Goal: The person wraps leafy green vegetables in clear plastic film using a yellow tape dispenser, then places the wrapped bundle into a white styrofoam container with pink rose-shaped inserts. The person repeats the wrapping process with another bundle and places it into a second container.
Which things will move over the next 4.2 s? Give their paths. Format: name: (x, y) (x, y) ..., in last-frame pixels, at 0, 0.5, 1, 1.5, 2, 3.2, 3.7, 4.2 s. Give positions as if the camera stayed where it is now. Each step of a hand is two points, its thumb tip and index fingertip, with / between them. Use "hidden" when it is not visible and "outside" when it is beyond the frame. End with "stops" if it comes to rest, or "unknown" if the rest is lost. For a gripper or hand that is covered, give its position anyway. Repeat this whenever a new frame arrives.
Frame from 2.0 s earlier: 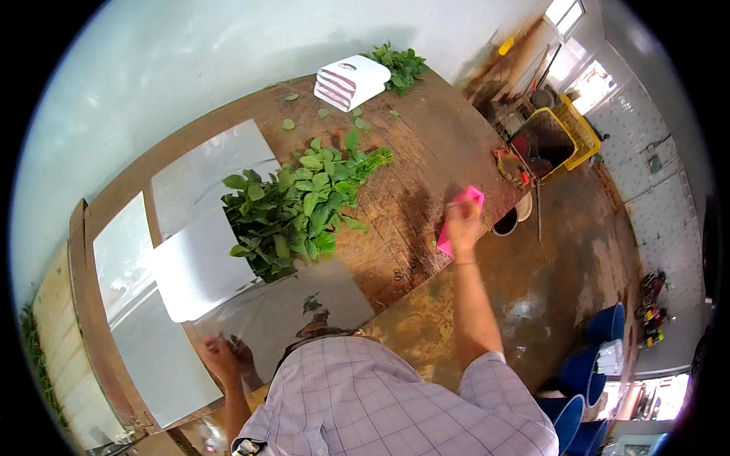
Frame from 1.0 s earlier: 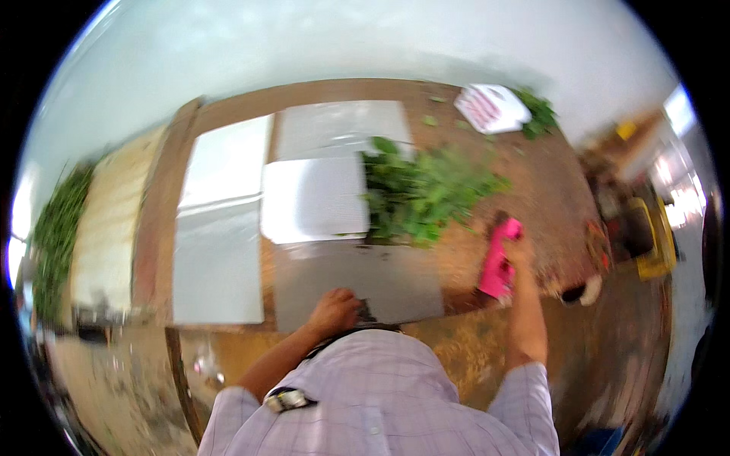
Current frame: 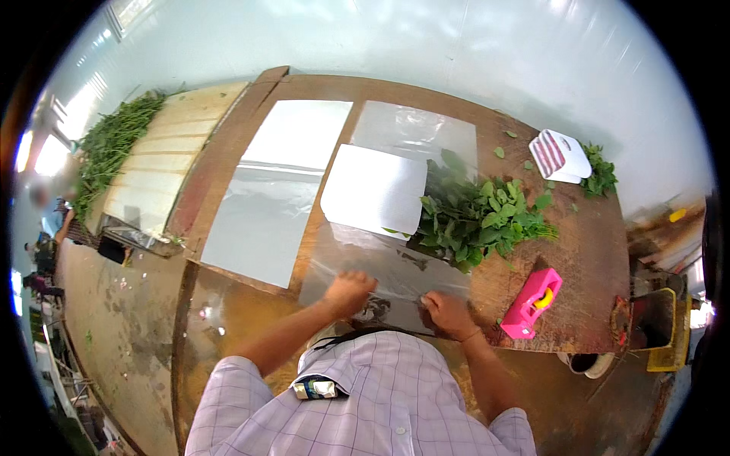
clear plastic wrapping sheet: (394, 245) (402, 217) (400, 204) (413, 205) (416, 203) (416, 203) (418, 203) (409, 196)
left hand: (366, 295)/(365, 286) (377, 199)/(371, 182) (378, 188)/(376, 187) (378, 184)/(374, 180) (378, 181)/(374, 177) (378, 183)/(373, 180) stops
right hand: (425, 301)/(428, 301) (455, 203)/(460, 205) (450, 202)/(450, 198) (528, 331)/(545, 333) (544, 321)/(536, 322) (521, 345)/(511, 348) (518, 345)/(510, 349) (533, 301)/(531, 300)

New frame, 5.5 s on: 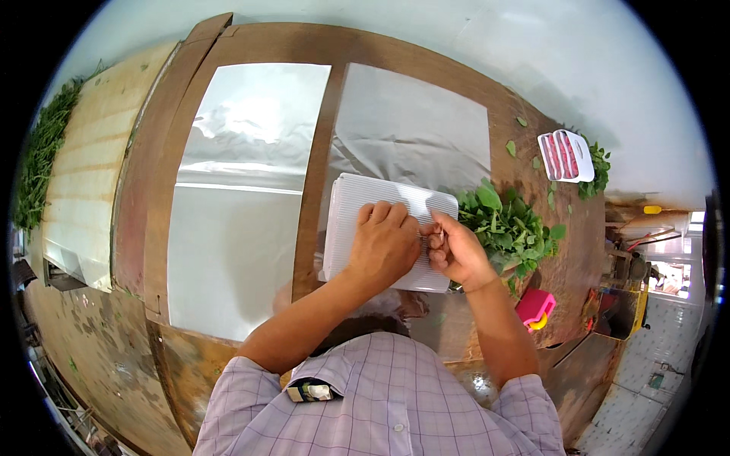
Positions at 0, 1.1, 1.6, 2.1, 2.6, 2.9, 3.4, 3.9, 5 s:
clear plastic wrapping sheet: (405, 217) (415, 211) (443, 242) stops
left hand: (414, 243)/(409, 231) (409, 171)/(399, 154) (476, 337)/(479, 330) (487, 351)/(487, 341) (498, 350)/(497, 336) (542, 325)/(538, 308) (548, 320)/(542, 308) (554, 319)/(550, 304) (533, 310)/(535, 303)
right hand: (436, 211)/(427, 232) (533, 326)/(541, 319) (535, 310)/(536, 308) (538, 307)/(539, 308) (547, 319)/(548, 321) (545, 332)/(542, 331) (530, 342)/(545, 330) (525, 336)/(525, 331) (522, 326)/(520, 324)

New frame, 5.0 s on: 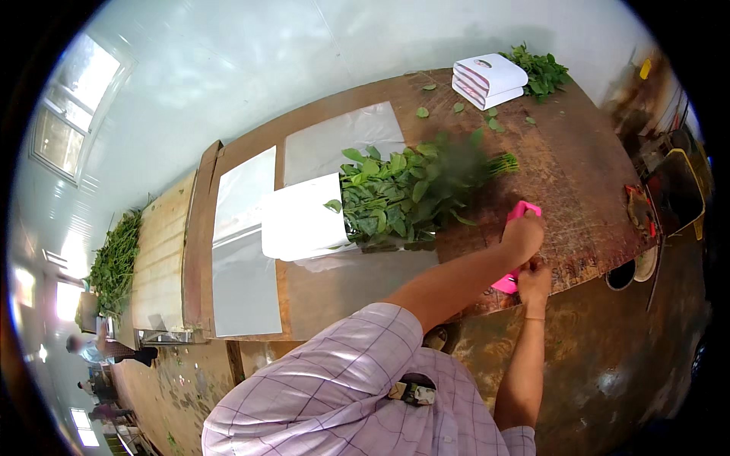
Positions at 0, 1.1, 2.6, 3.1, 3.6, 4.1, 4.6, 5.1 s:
clear plastic wrapping sheet: (350, 210) (350, 210) (355, 178) (289, 205) (332, 213) (340, 215) (340, 210) (357, 208)
left hand: (529, 235)/(529, 226) (384, 297)/(385, 297) (295, 130)/(299, 132) (247, 248)/(247, 240) (326, 259)/(333, 234) (328, 262)/(336, 242) (325, 265)/(338, 247) (319, 257)/(333, 246)
right hand: (524, 259)/(524, 259) (513, 291)/(504, 302) (305, 254)/(309, 250) (320, 206)/(313, 199) (357, 266)/(353, 260) (342, 262)/(339, 252) (363, 225)/(368, 208) (528, 265)/(521, 271)

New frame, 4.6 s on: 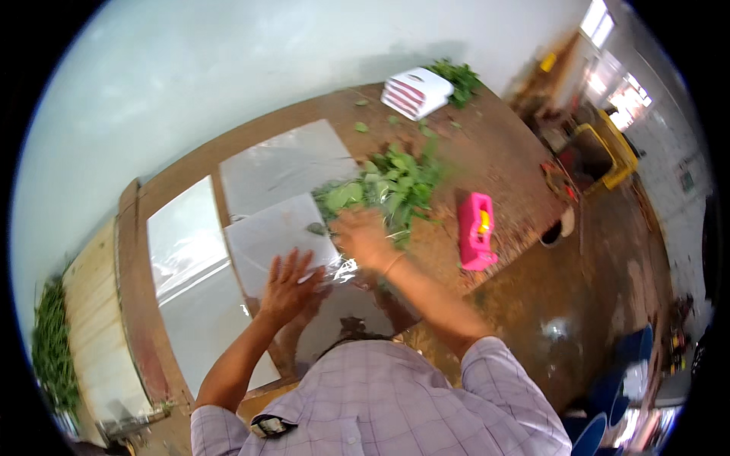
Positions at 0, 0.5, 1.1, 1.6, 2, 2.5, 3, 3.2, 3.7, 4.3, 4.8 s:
left hand: (310, 291)/(323, 269) (301, 285)/(314, 270) (300, 286)/(310, 271) (316, 292)/(321, 268) (318, 292)/(321, 272) (313, 292)/(314, 277) (313, 313)/(315, 292) (359, 326)/(363, 312) (481, 265)/(478, 273) (289, 231)/(289, 227) (258, 305)/(251, 289)
right hand: (347, 240)/(347, 223) (487, 244)/(481, 250) (480, 269)/(475, 281) (347, 257)/(343, 268) (335, 267)/(345, 282) (353, 260)/(362, 262) (402, 250)/(398, 250) (496, 246)/(489, 248) (466, 335)/(461, 339) (338, 316)/(340, 321) (293, 322)/(295, 332)

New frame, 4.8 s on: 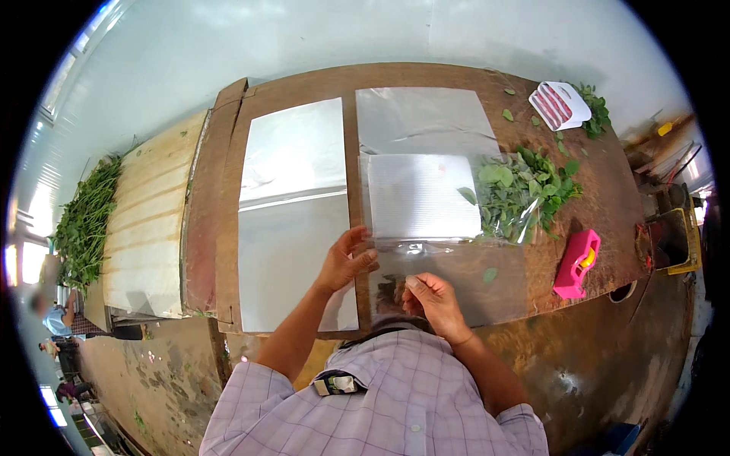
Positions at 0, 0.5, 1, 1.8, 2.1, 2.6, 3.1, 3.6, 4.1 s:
left hand: (370, 246)/(364, 226) (368, 226)/(371, 228) (370, 228)/(373, 221) (539, 281)/(531, 281) (455, 173)/(457, 165) (422, 257)/(439, 211) (433, 245)/(434, 202) (432, 179)/(416, 162) (484, 202)/(478, 196)
right hand: (412, 279)/(407, 289) (406, 239)/(414, 256) (590, 286)/(578, 291) (514, 346)/(507, 349) (468, 284)/(460, 291) (448, 282)/(441, 297) (446, 258)/(457, 267) (500, 229)/(494, 210) (495, 161)/(493, 159)

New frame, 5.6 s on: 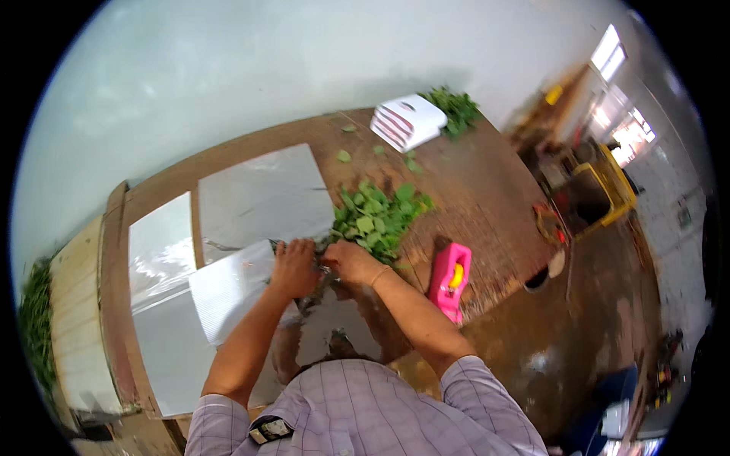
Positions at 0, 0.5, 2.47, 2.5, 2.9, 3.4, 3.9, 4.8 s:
leafy stem bundle in white sleeve: (308, 260) (314, 259) (297, 266) (297, 266) (297, 266) (297, 266) (297, 266) (358, 259)
clear plastic wrapping sheet: (274, 279) (274, 278) (273, 283) (273, 283) (273, 283) (273, 283) (273, 283) (260, 300)
left hand: (319, 276)/(306, 240) (314, 271)/(306, 239) (429, 290)/(453, 274) (429, 287)/(452, 271) (429, 289)/(426, 265) (422, 324)/(417, 321) (291, 231)/(282, 218) (337, 294)/(358, 238)
right hand: (332, 262)/(327, 260) (453, 296)/(449, 305) (445, 296)/(440, 298) (443, 296)/(439, 298) (436, 353)/(436, 361) (406, 399)/(404, 405) (340, 338)/(342, 344) (321, 265)/(315, 263)

